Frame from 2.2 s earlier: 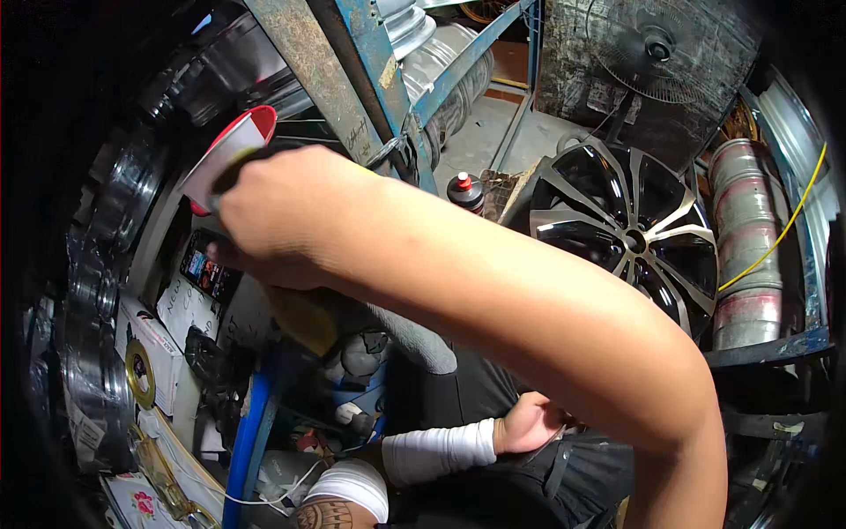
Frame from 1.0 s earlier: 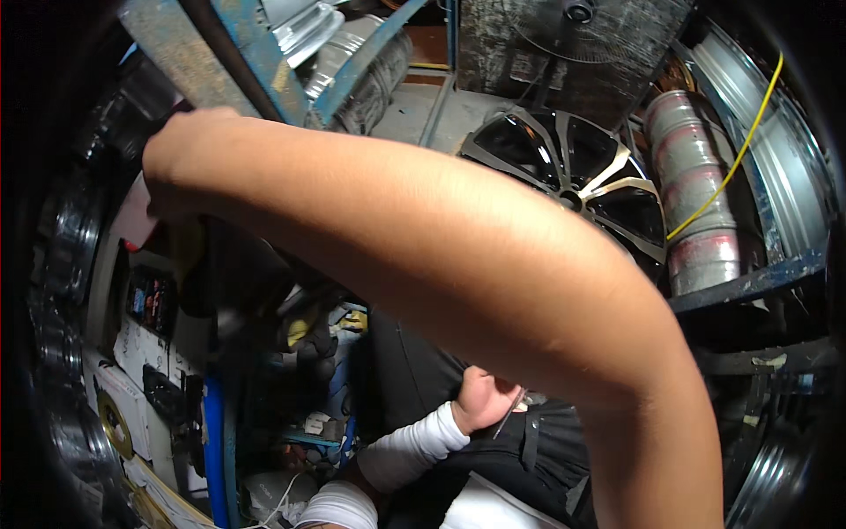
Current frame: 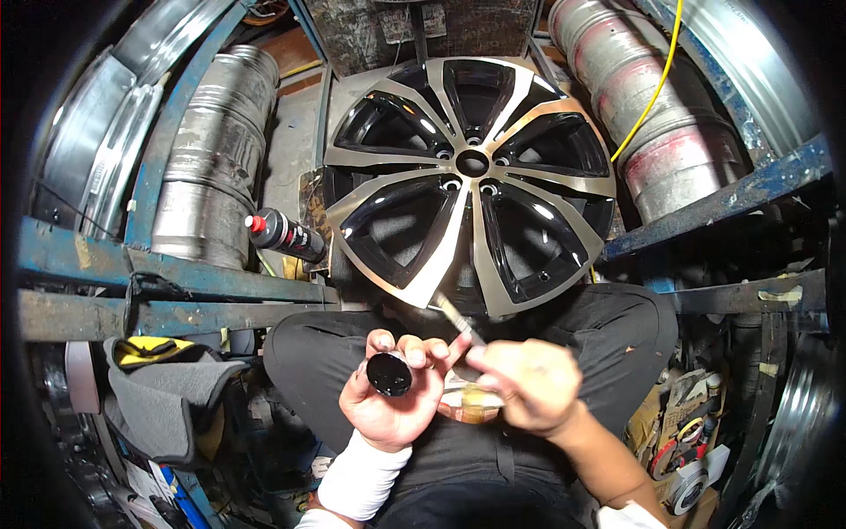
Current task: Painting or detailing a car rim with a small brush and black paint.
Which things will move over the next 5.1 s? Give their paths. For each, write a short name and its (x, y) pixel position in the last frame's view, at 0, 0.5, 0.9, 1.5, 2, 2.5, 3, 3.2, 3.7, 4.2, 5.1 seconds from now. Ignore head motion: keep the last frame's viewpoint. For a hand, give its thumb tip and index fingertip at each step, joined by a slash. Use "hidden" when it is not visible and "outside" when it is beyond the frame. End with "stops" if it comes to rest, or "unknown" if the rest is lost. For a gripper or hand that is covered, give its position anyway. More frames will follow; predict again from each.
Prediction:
small round cup of black paint: (389, 374) (420, 248) (439, 254) (572, 374) (644, 413) (642, 411) (639, 426) (639, 431) (642, 435) (641, 435) (616, 416)
thin paintbrush: (476, 341) (530, 224) (584, 256) (628, 410) hidden hidden hidden hidden hidden hidden hidden
small bottle with orange cap: hidden hidden hidden (662, 368) (653, 360) (680, 413) (681, 441) (678, 444) (683, 449) (685, 449) (696, 378)
left hand: (357, 372)/(382, 343) (394, 252)/(407, 229) (413, 260)/(422, 231) (567, 367)/(584, 342) (639, 398)/(652, 399) (638, 398)/(647, 396) (638, 417)/(644, 412) (640, 420)/(646, 418) (640, 424)/(650, 423) (639, 424)/(649, 421) (609, 403)/(623, 391)
right hand: (481, 380)/(480, 353) (570, 222)/(547, 225) (665, 276)/(610, 263) (635, 413)/(637, 406) (639, 352)/(652, 359) (649, 409)/(668, 403) (643, 454)/(663, 439) (641, 460)/(663, 439) (647, 467)/(670, 440) (651, 465)/(672, 438) (679, 345)/(681, 347)

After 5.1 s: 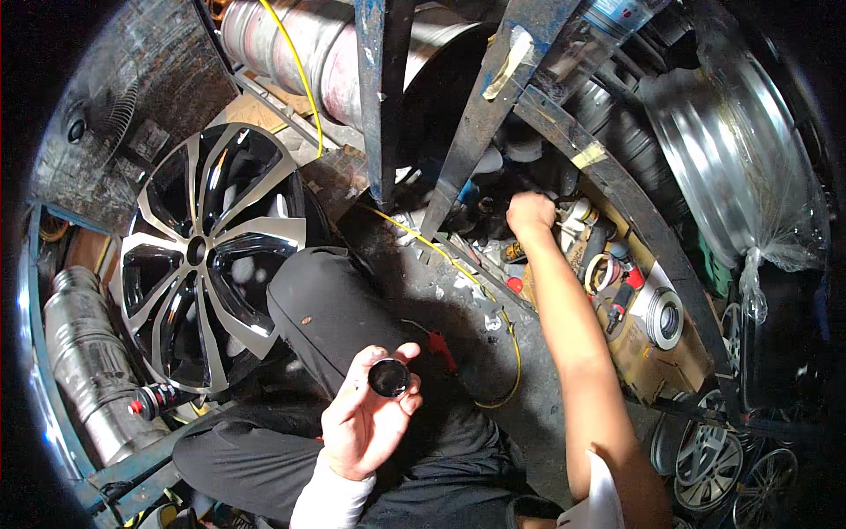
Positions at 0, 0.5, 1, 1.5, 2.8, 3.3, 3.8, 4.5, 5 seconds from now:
small round cup of black paint: (387, 378) (375, 382) (400, 375) (425, 361) (433, 363) (435, 363) (435, 361) (424, 366) (419, 359)
thin paintbrush: hidden hidden (481, 377) (504, 385) (496, 378) (491, 396) (492, 387) (503, 381) (498, 389)
small bottle with orange cap: (480, 249) (466, 215) stops
left hand: (359, 376)/(377, 349) (346, 382)/(367, 355) (368, 377)/(391, 344) (392, 364)/(419, 327) (403, 362)/(426, 331) (405, 362)/(428, 332) (406, 360)/(426, 331) (396, 375)/(409, 335) (395, 373)/(401, 334)
right hand: (515, 209)/(522, 209) (445, 357)/(447, 357) (579, 392)/(489, 359) (470, 388)/(471, 367) (460, 385)/(467, 378) (456, 397)/(463, 382) (454, 399)/(463, 386) (465, 409)/(471, 384) (469, 406)/(471, 377)

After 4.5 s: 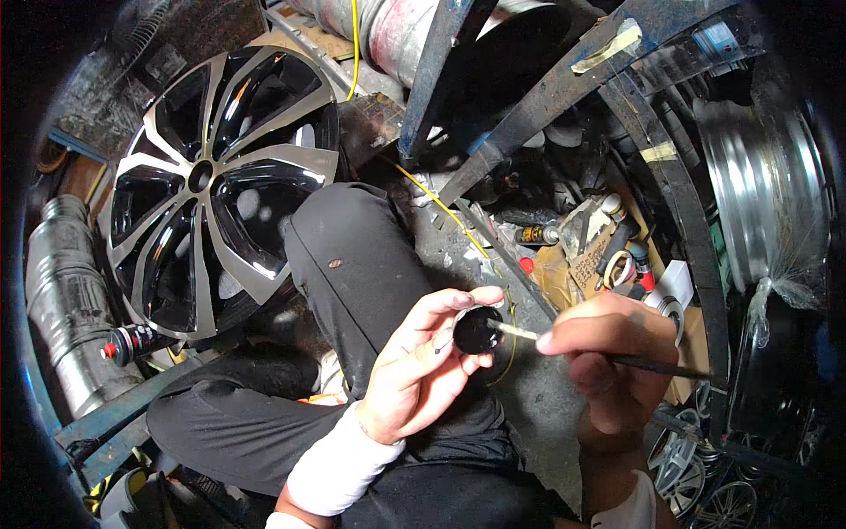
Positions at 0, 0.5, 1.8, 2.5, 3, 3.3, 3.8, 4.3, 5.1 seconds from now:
thin paintbrush: (598, 350) (591, 360) (597, 332) (598, 333) (599, 364) (594, 356) (592, 373) (597, 359) (592, 343)
left hand: (444, 338)/(463, 293) (441, 335)/(454, 290) (439, 337)/(446, 287) (447, 338)/(447, 288) (449, 342)/(450, 292) (434, 339)/(445, 291) (438, 342)/(444, 296) stops
right hand: (559, 380)/(554, 353) (567, 376)/(551, 345) (654, 331)/(581, 329) (652, 330)/(586, 320) (587, 366)/(557, 343) (576, 354)/(548, 342) (563, 360)/(547, 347) (587, 360)/(560, 345) (639, 334)/(582, 332)

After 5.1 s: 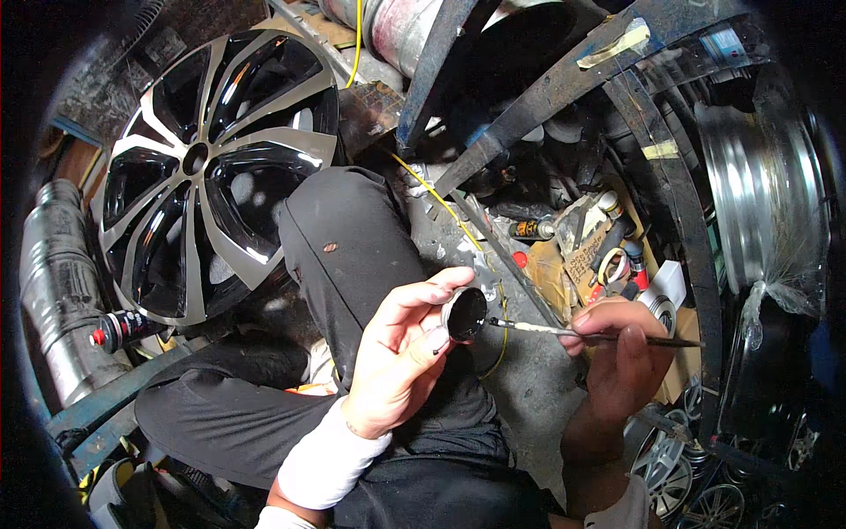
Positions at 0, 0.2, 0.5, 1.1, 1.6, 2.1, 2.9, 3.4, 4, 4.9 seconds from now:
small round cup of black paint: (464, 313) (467, 315) (464, 314) (469, 315) (466, 316) (463, 317) (464, 321) (458, 323) (458, 319) (446, 312)
thin paintbrush: (592, 335) (584, 322) (591, 322) (591, 315) (588, 343) (587, 347) (587, 331) (584, 327) (573, 334) (565, 318)
left hand: (441, 340)/(437, 285) (442, 341)/(439, 287) (443, 345)/(442, 291) (451, 348)/(448, 297) (446, 349)/(446, 295) (445, 349)/(442, 295) (445, 352)/(442, 298) (439, 350)/(438, 299) (430, 344)/(429, 289) (420, 339)/(418, 286)
right hand: (639, 326)/(581, 323) (634, 310)/(573, 313) (644, 307)/(582, 310) (640, 294)/(575, 300) (604, 336)/(559, 325) (612, 351)/(556, 330) (648, 327)/(578, 318) (646, 318)/(585, 309) (627, 336)/(574, 317) (627, 315)/(574, 305)

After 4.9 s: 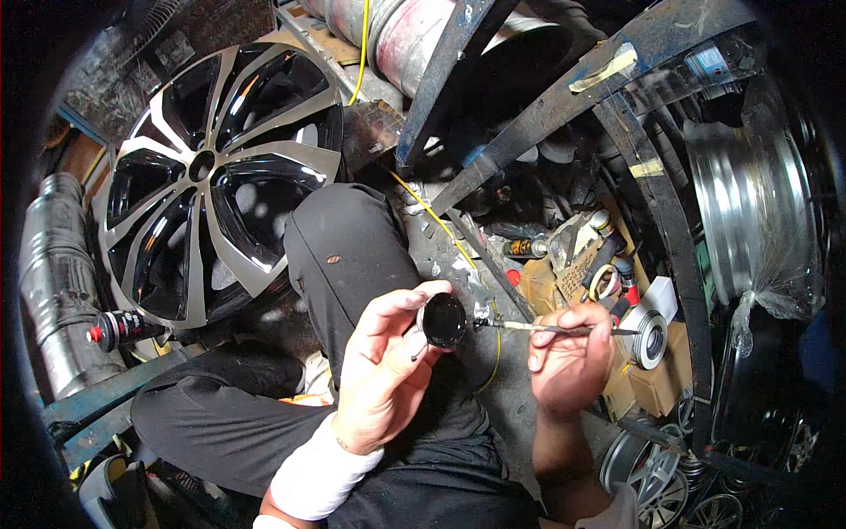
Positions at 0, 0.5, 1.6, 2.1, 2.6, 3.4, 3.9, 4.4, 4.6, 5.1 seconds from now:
thin paintbrush: (555, 328) (549, 338) (537, 331) (532, 319) (532, 323) (530, 324) (575, 339) (575, 331) (567, 321) (558, 309)
left hand: (418, 345)/(417, 296) (417, 342)/(410, 290) (418, 342)/(410, 290) (416, 339)/(406, 287) (413, 339)/(405, 286) (416, 343)/(402, 288) (428, 354)/(415, 303) stops
right hand: (615, 324)/(563, 316) (611, 342)/(554, 330) (582, 322)/(531, 321) (585, 316)/(538, 313) (585, 320)/(538, 311) (588, 314)/(537, 311) (637, 352)/(562, 325) (621, 336)/(546, 321) (627, 317)/(554, 309) (627, 291)/(564, 297)

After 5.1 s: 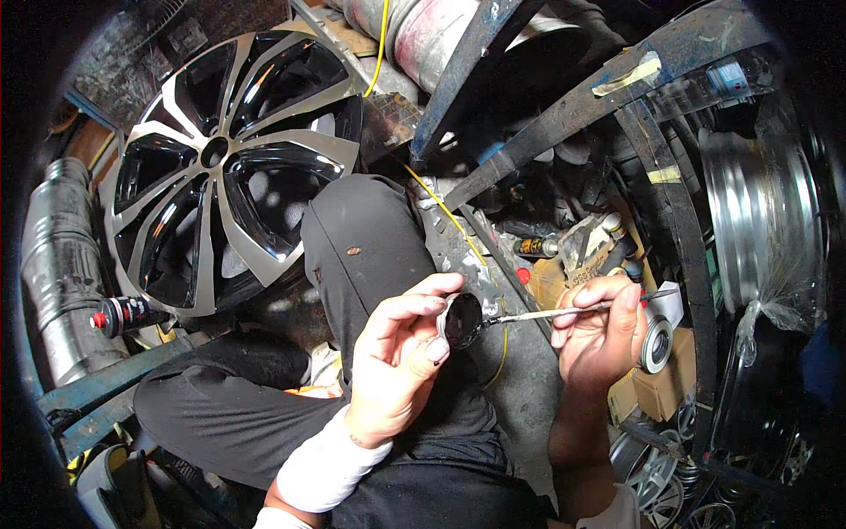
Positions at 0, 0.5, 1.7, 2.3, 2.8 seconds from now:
small round cup of black paint: (461, 320) (461, 321) (105, 333) (98, 328) (99, 317)
thin paintbrush: (576, 309) (571, 314) (343, 185) (234, 164) (229, 181)
left hand: (446, 353)/(436, 299) (445, 354)/(433, 300) (100, 366)/(88, 329) (94, 339)/(88, 314) (89, 322)/(90, 295)
right hand: (644, 294)/(582, 298) (637, 296)/(580, 300) (395, 149)/(346, 168) (231, 168)/(229, 162) (224, 187)/(225, 177)

